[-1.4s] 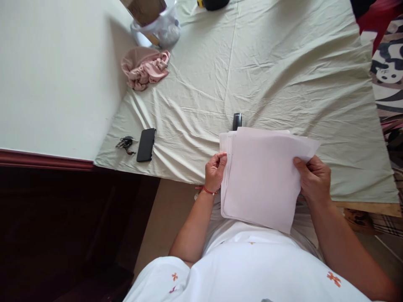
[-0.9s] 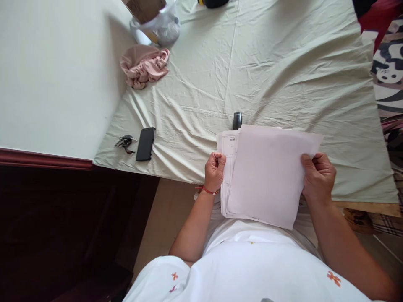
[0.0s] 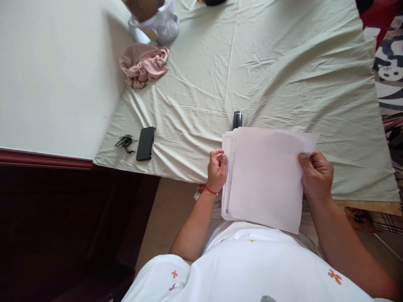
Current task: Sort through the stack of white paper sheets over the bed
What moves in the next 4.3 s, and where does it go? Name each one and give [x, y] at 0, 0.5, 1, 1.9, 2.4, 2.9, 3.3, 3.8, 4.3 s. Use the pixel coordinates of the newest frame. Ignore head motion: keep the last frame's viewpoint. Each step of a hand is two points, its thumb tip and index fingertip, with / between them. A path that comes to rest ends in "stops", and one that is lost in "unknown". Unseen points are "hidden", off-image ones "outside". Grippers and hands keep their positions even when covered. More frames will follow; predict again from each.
left hand: [226, 155]/[224, 155] [228, 156]/[230, 152] [232, 157]/[229, 163] [231, 157]/[229, 164] [234, 158]/[228, 165] [228, 157]/[228, 162] [231, 158]/[229, 163] stops

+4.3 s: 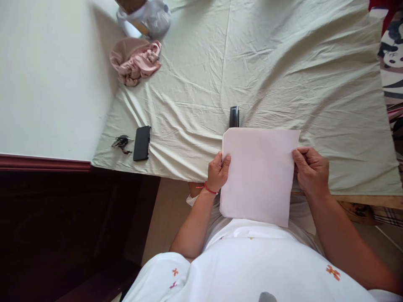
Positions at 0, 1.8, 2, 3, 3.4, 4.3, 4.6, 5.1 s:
stack of white paper sheets: [258, 175] [257, 152] [256, 151] [258, 153] [277, 175] [277, 162] [277, 178] [279, 179]
left hand: [230, 155]/[226, 163] [201, 153]/[194, 155] [213, 160]/[207, 153] [220, 155]/[222, 161] [243, 164]/[231, 171] [233, 137]/[240, 138] [237, 140]/[237, 144] [229, 136]/[228, 145]
right hand: [293, 151]/[292, 156] [293, 157]/[280, 149] [282, 158]/[282, 157] [293, 150]/[292, 145] unknown

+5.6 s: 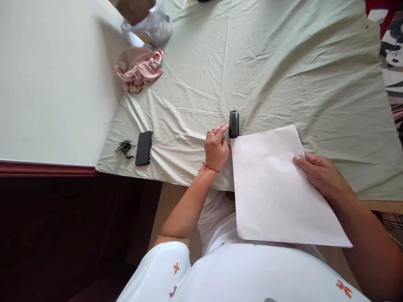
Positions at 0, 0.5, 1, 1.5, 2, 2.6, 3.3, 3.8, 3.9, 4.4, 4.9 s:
stack of white paper sheets: [278, 187] [275, 191] [276, 192] [296, 186] [254, 160] [256, 163] stops
left hand: [223, 137]/[230, 128] [223, 145]/[235, 131] [226, 145]/[237, 131] [223, 152]/[222, 141] unknown

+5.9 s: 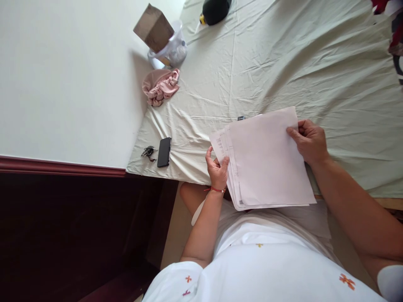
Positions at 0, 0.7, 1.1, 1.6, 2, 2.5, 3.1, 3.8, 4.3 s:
left hand: [229, 157]/[212, 148] [225, 156]/[225, 156] stops
right hand: [284, 128]/[290, 130] [284, 130]/[291, 130] [288, 129]/[294, 128] [286, 129]/[293, 129] [284, 131]/[290, 131] [285, 130]/[292, 132] [279, 135]/[284, 137] stops

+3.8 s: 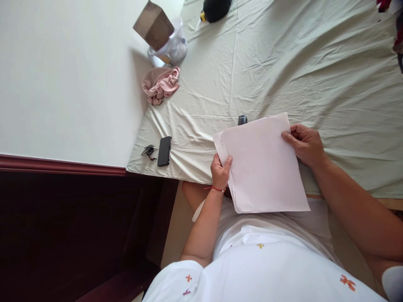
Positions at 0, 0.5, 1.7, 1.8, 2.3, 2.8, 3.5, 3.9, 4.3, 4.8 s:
right hand: [279, 135]/[284, 137] [278, 135]/[283, 137] [278, 135]/[281, 137] [278, 135]/[281, 137] [283, 131]/[285, 124] [279, 135]/[280, 135] [282, 135]/[283, 136] stops

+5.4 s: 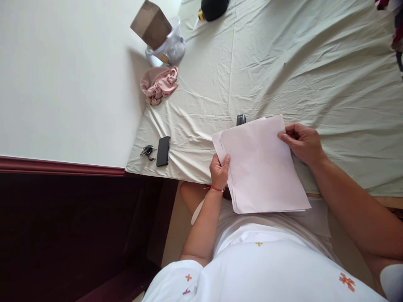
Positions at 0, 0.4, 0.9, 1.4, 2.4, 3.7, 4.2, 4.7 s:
right hand: [277, 135]/[281, 135] [279, 134]/[281, 135] [280, 132]/[283, 123] [277, 135]/[278, 133] stops

